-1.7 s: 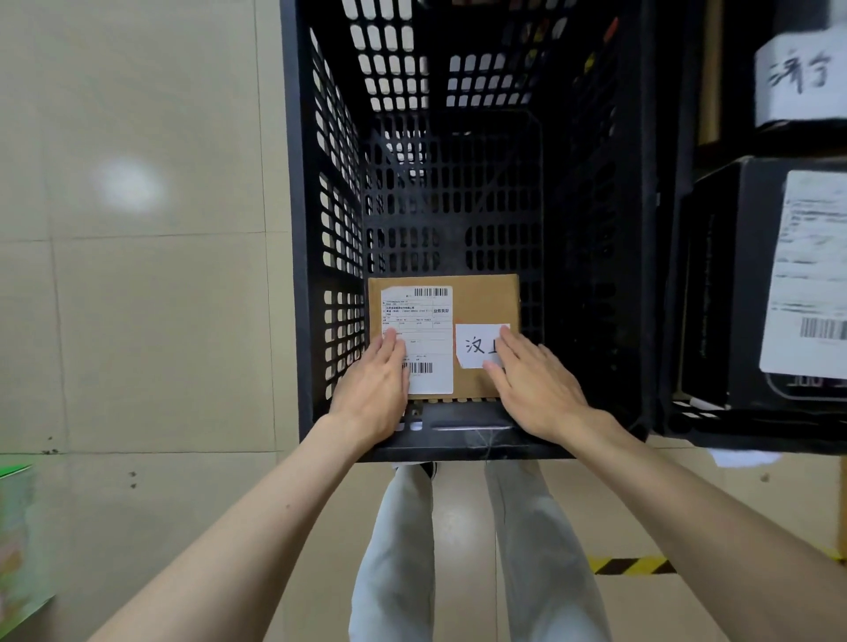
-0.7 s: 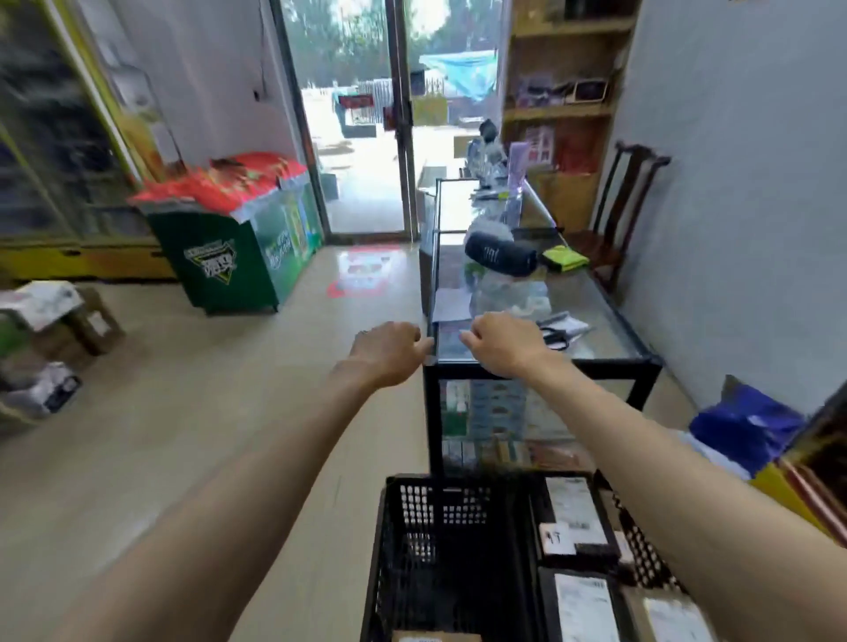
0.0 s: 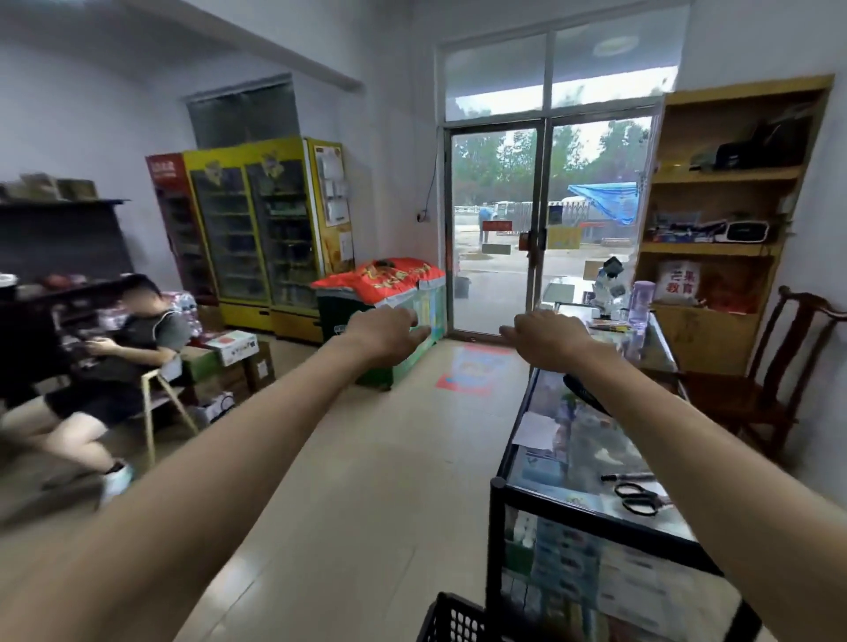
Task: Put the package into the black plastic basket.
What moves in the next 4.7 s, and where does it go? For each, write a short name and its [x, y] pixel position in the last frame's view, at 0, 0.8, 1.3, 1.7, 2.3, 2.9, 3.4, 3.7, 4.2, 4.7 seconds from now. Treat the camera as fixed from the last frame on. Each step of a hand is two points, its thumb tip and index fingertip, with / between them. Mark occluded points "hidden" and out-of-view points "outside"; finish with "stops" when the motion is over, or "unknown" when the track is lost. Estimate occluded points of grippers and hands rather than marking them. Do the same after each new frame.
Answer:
right hand: [503, 324]/[523, 336] outside unknown

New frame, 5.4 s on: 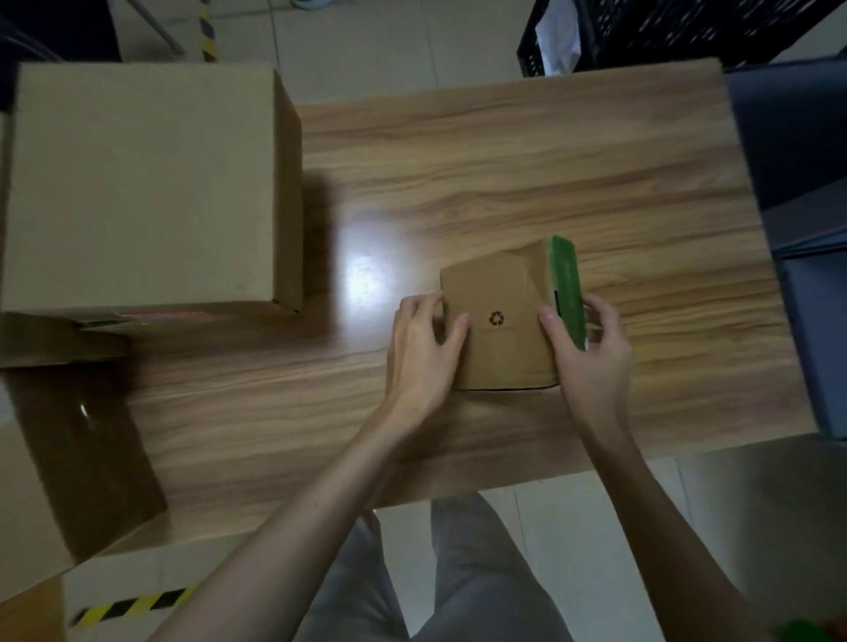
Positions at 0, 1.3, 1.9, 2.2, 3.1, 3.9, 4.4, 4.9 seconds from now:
small cardboard box with green edges: [510, 318] [423, 308] hidden hidden hidden hidden hidden hidden
left hand: [464, 315]/[444, 292] [369, 317]/[377, 297] unknown
right hand: [549, 310]/[575, 292] [468, 312]/[468, 296] unknown

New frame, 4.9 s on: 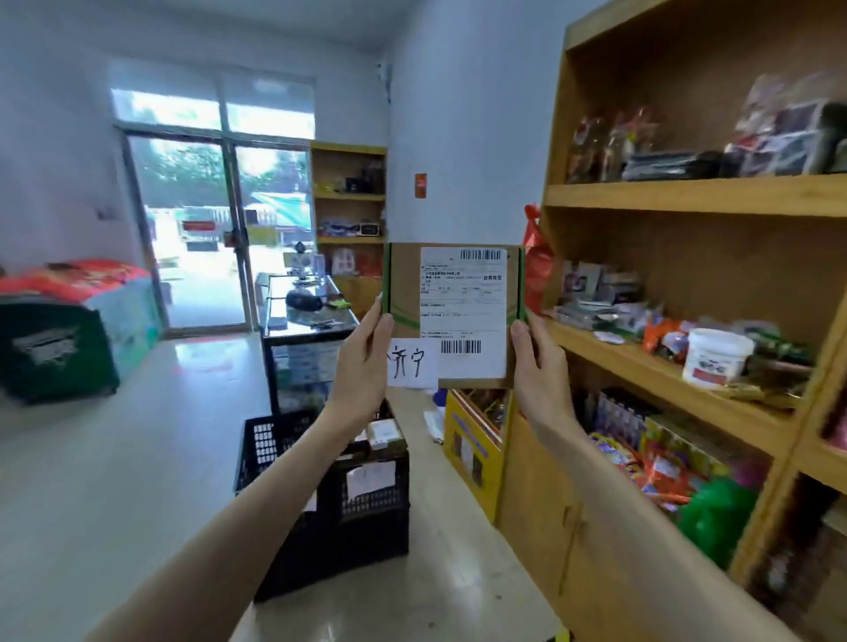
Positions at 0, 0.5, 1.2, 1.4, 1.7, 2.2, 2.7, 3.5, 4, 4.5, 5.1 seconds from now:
small cardboard box with green edges: [453, 315] [404, 284] [370, 271] [356, 260] [345, 264] [341, 271] [347, 282] [352, 353] [375, 404] [380, 420] [379, 419]
left hand: [387, 320]/[390, 296] [363, 284]/[357, 272] [337, 269]/[333, 260] [326, 256]/[320, 251] [315, 261]/[312, 256] [315, 272]/[317, 264] [326, 282]/[327, 276] [334, 352]/[331, 353] [357, 403]/[358, 403] [363, 418]/[369, 414] [371, 421]/[370, 420]
right hand: [517, 323]/[512, 304] [452, 285]/[446, 272] [404, 270]/[399, 263] [388, 260]/[385, 255] [374, 265]/[373, 260] [365, 265]/[365, 267] [367, 279]/[363, 277] [368, 346]/[368, 353] [390, 395]/[389, 402] [397, 417]/[396, 420] [391, 420]/[390, 417]

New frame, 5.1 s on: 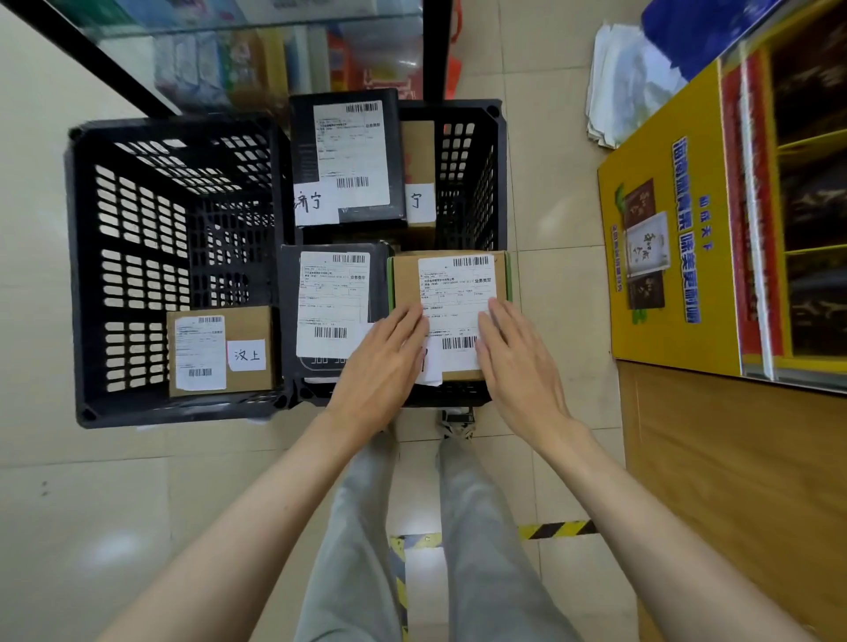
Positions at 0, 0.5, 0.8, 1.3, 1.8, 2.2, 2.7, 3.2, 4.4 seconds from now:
left hand: [417, 344]/[420, 313] [422, 339]/[426, 314] [362, 123]/[333, 110] unknown
right hand: [486, 346]/[490, 315] [480, 332]/[481, 310] [531, 75]/[546, 109] unknown

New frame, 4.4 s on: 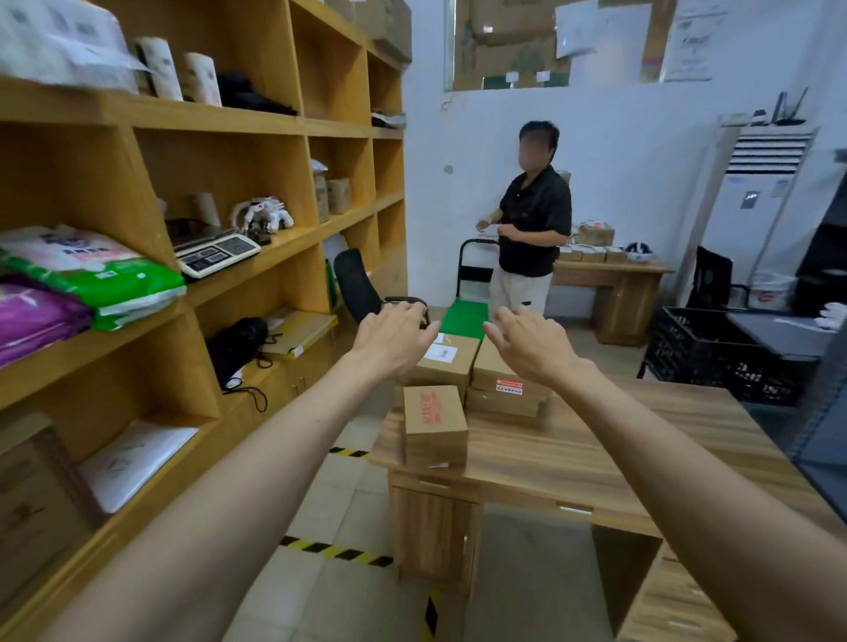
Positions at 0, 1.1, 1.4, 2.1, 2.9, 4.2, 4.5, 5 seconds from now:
cardboard box with red MAKEUP print: [434, 426] [434, 426] [434, 426] [440, 423] [474, 418] [474, 399] [480, 400] [462, 413]
left hand: [436, 318]/[419, 311] [421, 329]/[414, 329] [423, 375]/[411, 377] [428, 410]/[422, 405] [451, 403]/[432, 393] [469, 372]/[455, 385] [467, 388]/[461, 380] [430, 392]/[431, 383]
right hand: [485, 320]/[500, 327] [460, 338]/[467, 345] [457, 374]/[466, 381] [457, 411]/[476, 407] [489, 421]/[507, 425] [490, 390]/[498, 394] [490, 386]/[499, 381] [495, 419]/[496, 424]

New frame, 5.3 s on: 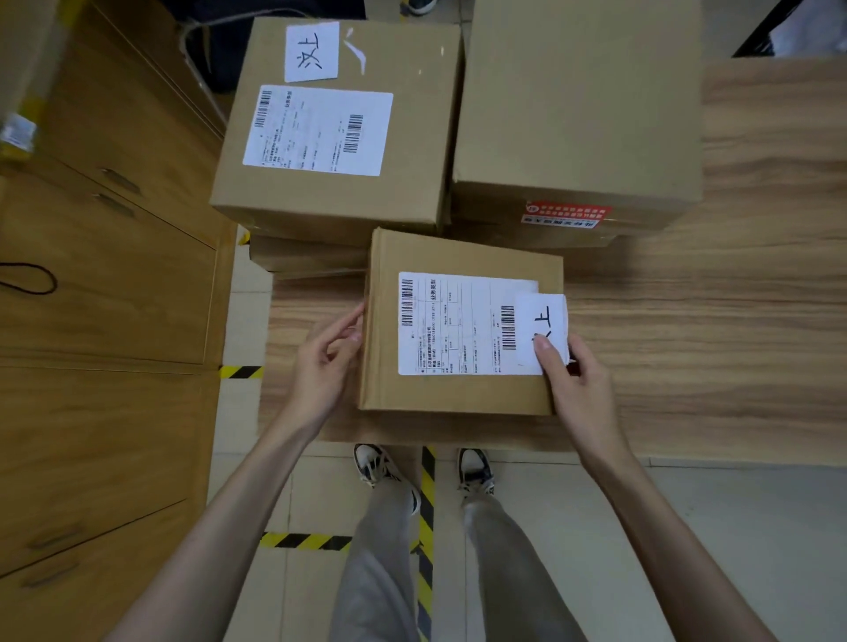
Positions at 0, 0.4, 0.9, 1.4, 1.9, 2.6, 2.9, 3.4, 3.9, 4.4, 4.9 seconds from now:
cardboard box with red MAKEUP print: [463, 326] [458, 338] [493, 356] [466, 368] [481, 365] hidden hidden hidden hidden hidden hidden
left hand: [355, 336]/[361, 306] [383, 349]/[372, 334] [417, 343]/[411, 298] [416, 398]/[390, 359] [411, 397]/[401, 358] unknown
right hand: [538, 341]/[530, 336] [528, 343]/[537, 329] [550, 340]/[580, 279] [521, 397]/[532, 350] [554, 392]/[545, 359] unknown

